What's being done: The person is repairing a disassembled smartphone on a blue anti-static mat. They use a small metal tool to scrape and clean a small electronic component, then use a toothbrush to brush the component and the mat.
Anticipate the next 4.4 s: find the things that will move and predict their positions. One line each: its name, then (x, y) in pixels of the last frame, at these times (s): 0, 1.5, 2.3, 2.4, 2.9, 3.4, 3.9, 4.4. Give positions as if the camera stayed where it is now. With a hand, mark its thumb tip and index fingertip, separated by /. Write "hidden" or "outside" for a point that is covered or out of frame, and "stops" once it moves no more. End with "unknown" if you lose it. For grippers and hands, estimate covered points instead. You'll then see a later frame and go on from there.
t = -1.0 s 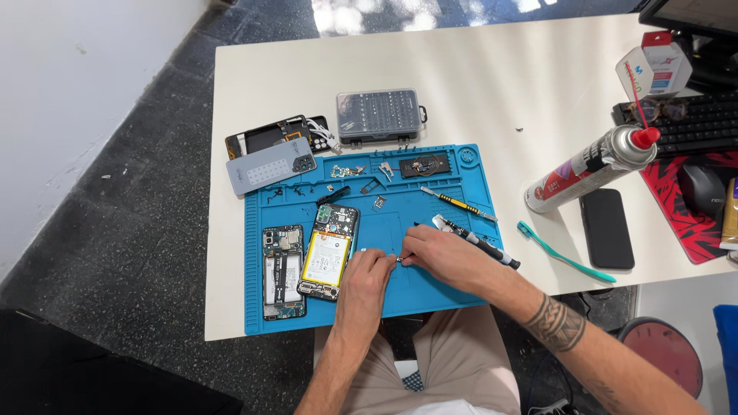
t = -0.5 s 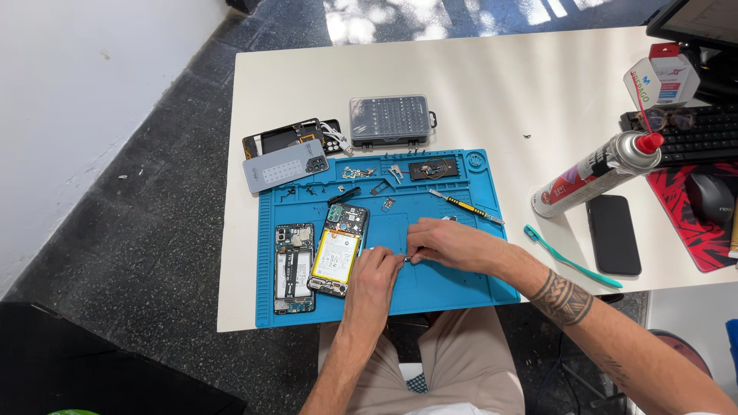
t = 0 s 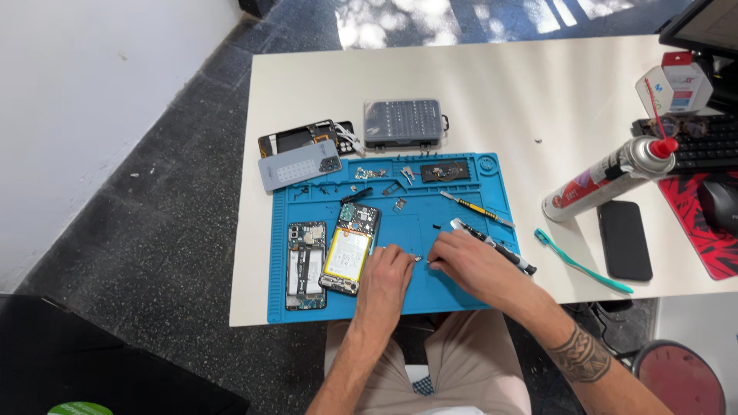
small electronic component: (415, 258) (409, 244) (413, 245) (413, 245) (415, 244) (407, 240) stops
small black-handled metal tool: (434, 262) (441, 265) (437, 262) (437, 261) (436, 260) (431, 259) (439, 254) (445, 250)
left hand: (415, 261)/(415, 263) (401, 234)/(413, 244) (406, 235)/(417, 240) (407, 236)/(416, 241) (408, 237)/(413, 241) stops
right hand: (432, 266)/(436, 266) (425, 260)/(421, 257) (419, 255)/(416, 254) (420, 256)/(417, 255) (422, 255)/(416, 255) (416, 250)/(411, 249) (420, 249)/(418, 244) (430, 242)/(426, 250)

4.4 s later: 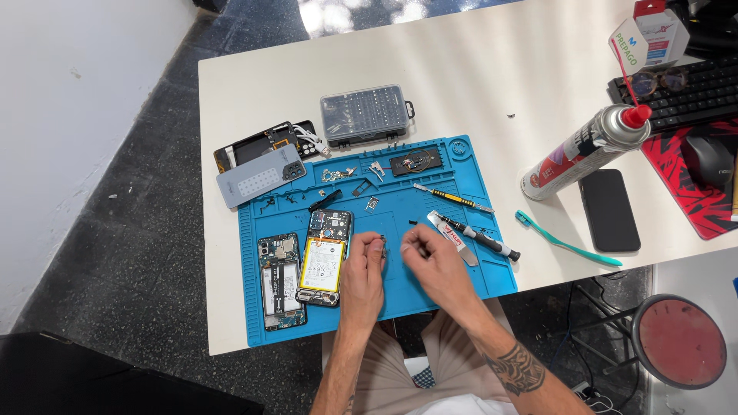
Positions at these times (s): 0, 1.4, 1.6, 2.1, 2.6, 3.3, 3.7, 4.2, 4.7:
small electronic component: (383, 243) (389, 249) (389, 250) (390, 249) (385, 249) (385, 249) (386, 249) (384, 252) (399, 271)
small black-handled metal tool: (421, 250) (418, 257) (419, 258) (418, 258) (414, 264) (431, 250) (416, 267) (405, 267) (424, 273)
left hand: (375, 241)/(384, 243) (381, 242)/(392, 255) (383, 242)/(392, 257) (385, 243)/(392, 257) (380, 244)/(388, 256) (378, 241)/(386, 253) (383, 242)/(390, 253) (376, 242)/(382, 252) (389, 276)/(392, 273)
right hand: (404, 244)/(401, 252) (403, 257)/(393, 254) (403, 261)/(393, 258) (402, 262)/(393, 257) (397, 262)/(393, 256) (415, 243)/(411, 243) (397, 258)/(393, 258) (388, 257)/(386, 255) (405, 273)/(406, 268)

